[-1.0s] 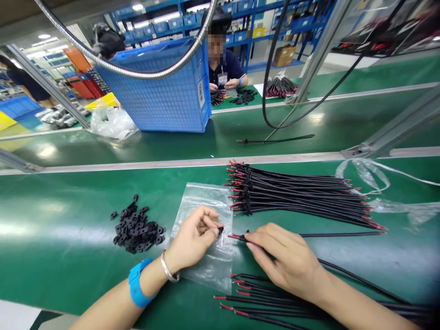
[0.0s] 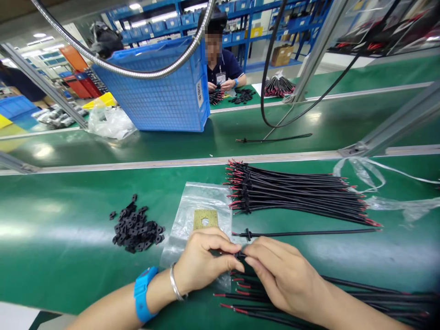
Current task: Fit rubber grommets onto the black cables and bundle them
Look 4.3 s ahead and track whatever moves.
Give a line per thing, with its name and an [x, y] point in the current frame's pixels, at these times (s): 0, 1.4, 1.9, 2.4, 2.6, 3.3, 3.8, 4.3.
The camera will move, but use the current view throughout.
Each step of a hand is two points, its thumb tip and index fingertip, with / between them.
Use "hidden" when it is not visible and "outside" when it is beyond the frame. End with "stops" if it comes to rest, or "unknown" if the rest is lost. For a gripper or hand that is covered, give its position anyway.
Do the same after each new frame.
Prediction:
black cable with red tips: [329, 280] [320, 238] [317, 237] stops
black rubber grommet: [240, 255] [246, 228] stops
black rubber grommet: hidden hidden [142, 211] [194, 216] [200, 219] [214, 228] [219, 232] [231, 241]
left hand: [249, 271]/[244, 253] [151, 210]/[154, 209] [146, 213]/[146, 212] [198, 219]/[196, 214] [204, 219]/[201, 213] [213, 233]/[214, 233] [220, 224]/[213, 232] [237, 254]/[223, 236]
right hand: [253, 259]/[246, 264] [260, 227]/[252, 226] [264, 274]/[263, 278] [254, 246]/[246, 244] [254, 242]/[248, 245] [254, 243]/[249, 247] [254, 244]/[245, 244] [255, 249]/[245, 249]

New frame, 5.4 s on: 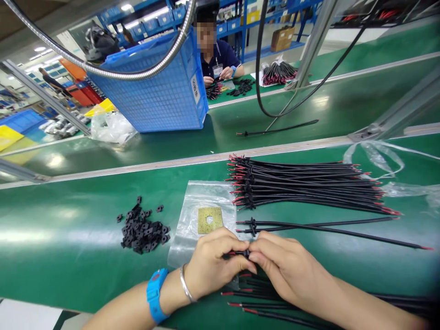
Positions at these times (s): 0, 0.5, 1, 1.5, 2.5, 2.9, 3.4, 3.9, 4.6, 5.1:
black cable with red tips: [265, 260] [271, 248] [361, 220] [346, 222] [324, 220] stops
black cable with red tips: hidden hidden hidden hidden [339, 281] [308, 265] [294, 255] [283, 248] [281, 248] [345, 271]
black rubber grommet: [246, 254] [241, 242] [267, 212] [255, 221] stops
black rubber grommet: hidden hidden hidden hidden [200, 214] [215, 219] [220, 224] [223, 226] [225, 225] [237, 241]
left hand: [259, 267]/[251, 249] [236, 248]/[235, 237] [211, 219]/[211, 210] [160, 211]/[161, 203] [203, 220]/[201, 210] [210, 219]/[214, 216] [215, 228]/[216, 229] [220, 230]/[221, 231] [226, 223]/[218, 229] [243, 254]/[235, 236]
right hand: [257, 250]/[258, 267] [258, 248]/[246, 246] [285, 216]/[274, 212] [273, 225]/[267, 224] [276, 288]/[275, 299] [275, 258]/[264, 253] [269, 247]/[257, 245] [266, 240]/[253, 234] [265, 238]/[251, 235] [261, 251]/[253, 249]

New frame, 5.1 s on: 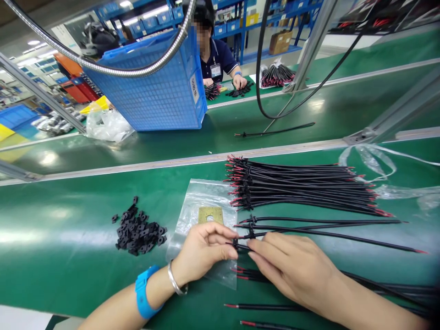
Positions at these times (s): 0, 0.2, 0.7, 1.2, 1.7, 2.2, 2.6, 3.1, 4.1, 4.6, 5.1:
black cable with red tips: [342, 273] [341, 280] [340, 282] [340, 281] [310, 222] [315, 211] hidden hidden hidden hidden hidden
black cable with red tips: hidden hidden hidden hidden hidden [327, 281] [327, 281] [293, 269] [286, 257] [284, 253] [334, 262]
black rubber grommet: [235, 243] [238, 250] [246, 256] [247, 254] [269, 219] [254, 211] hidden hidden hidden hidden hidden
black rubber grommet: hidden hidden hidden hidden hidden hidden hidden [141, 209] [196, 214] [221, 223] [228, 233]
left hand: [241, 256]/[233, 237] [245, 262]/[240, 245] [253, 277]/[248, 246] [240, 258]/[244, 242] [222, 231]/[225, 217] [151, 209]/[152, 203] [146, 215]/[145, 209] [146, 212]/[148, 205] [199, 218]/[195, 212] [219, 229]/[220, 228] [226, 229]/[221, 235]
right hand: [259, 253]/[251, 251] [257, 259]/[254, 267] [261, 255]/[258, 269] [258, 255]/[255, 266] [280, 223]/[269, 218] [265, 215]/[258, 210] [271, 281]/[272, 283] [273, 265]/[278, 274] [264, 256]/[262, 260] [261, 248]/[255, 246] [255, 242]/[243, 239]

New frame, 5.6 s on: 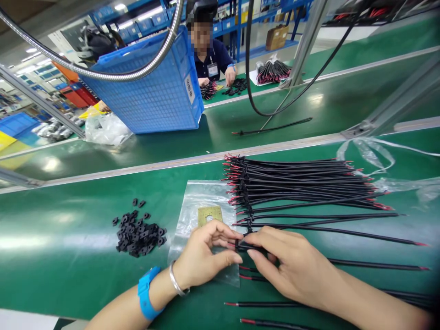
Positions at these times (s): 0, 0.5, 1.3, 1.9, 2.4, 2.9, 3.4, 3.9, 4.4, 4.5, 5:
black cable with red tips: [333, 261] [325, 259] [334, 273] [332, 261] [350, 240] [313, 210] [308, 206] stops
pair of black cables with red tips: hidden hidden hidden hidden [292, 281] [292, 281] [292, 281] [261, 277] [265, 271] [263, 257] [338, 274]
black rubber grommet: [238, 245] [235, 250] [241, 251] [245, 243] [253, 230] [251, 216] hidden hidden hidden hidden hidden
black rubber grommet: hidden hidden hidden hidden hidden hidden [168, 202] [211, 223] [215, 217] [218, 222] [226, 233]
left hand: [243, 261]/[233, 239] [247, 267]/[239, 248] [250, 264]/[246, 250] [235, 253]/[235, 228] [220, 239]/[223, 223] [146, 204]/[149, 200] [172, 197]/[172, 196] [212, 229]/[213, 218] [211, 223]/[215, 219] [215, 229]/[219, 226] [225, 226]/[218, 235]
right hand: [256, 249]/[247, 247] [258, 256]/[249, 259] [254, 253]/[250, 262] [258, 248]/[250, 250] [270, 232]/[258, 228] [263, 215]/[259, 212] [262, 227]/[262, 230] [277, 280]/[270, 278] [284, 270]/[276, 278] [276, 260]/[272, 266] [254, 244]/[251, 250]

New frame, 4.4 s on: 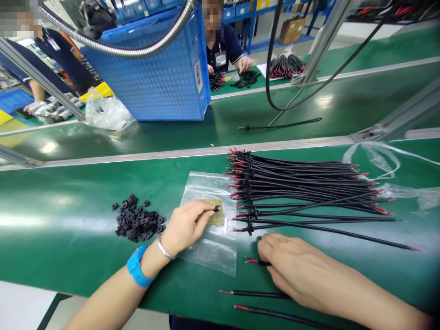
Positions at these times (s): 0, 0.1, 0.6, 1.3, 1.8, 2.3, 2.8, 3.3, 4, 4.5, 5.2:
pair of black cables with red tips: [265, 263] [265, 249] [348, 270] [339, 266] [350, 272] [351, 274] [331, 265] [334, 216] [276, 222] [276, 222] [359, 234]
black rubber grommet: [216, 209] [218, 214] [226, 224] [235, 242] [243, 242] [241, 239] [243, 242] [255, 208] hidden hidden hidden
black rubber grommet: hidden hidden hidden hidden hidden hidden hidden hidden hidden [143, 200] [174, 197]
left hand: [212, 214]/[216, 210] [215, 220]/[219, 218] [226, 218]/[219, 226] [245, 257]/[240, 236] [250, 256]/[246, 243] [241, 254]/[239, 222] [236, 246]/[241, 228] [174, 193]/[172, 183] [142, 206]/[146, 206] [144, 205]/[150, 201] [179, 193]/[181, 193]
right hand: [280, 264]/[271, 270] [274, 253]/[269, 258] [254, 237]/[251, 243] [258, 248]/[252, 252] [251, 244]/[249, 253] [251, 241]/[248, 250] [254, 245]/[248, 249] [265, 206]/[261, 206] [278, 222]/[263, 204] unknown

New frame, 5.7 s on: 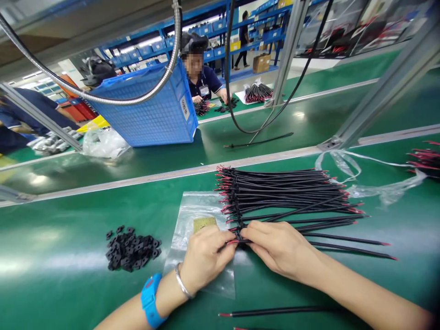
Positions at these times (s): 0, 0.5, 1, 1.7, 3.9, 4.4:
pair of black cables with red tips: [313, 239] [315, 234] [307, 235] [292, 253] hidden [307, 274]
black rubber grommet: [187, 223] [207, 230] [202, 224] [217, 235] hidden [237, 243]
left hand: [232, 242]/[236, 241] [226, 234]/[219, 221] [205, 226]/[206, 220] [216, 238]/[216, 242] [246, 272]/[242, 247] [237, 261]/[229, 229]
right hand: [251, 237]/[242, 239] [253, 219]/[246, 217] [256, 220]/[249, 210] [247, 245]/[239, 243] unknown

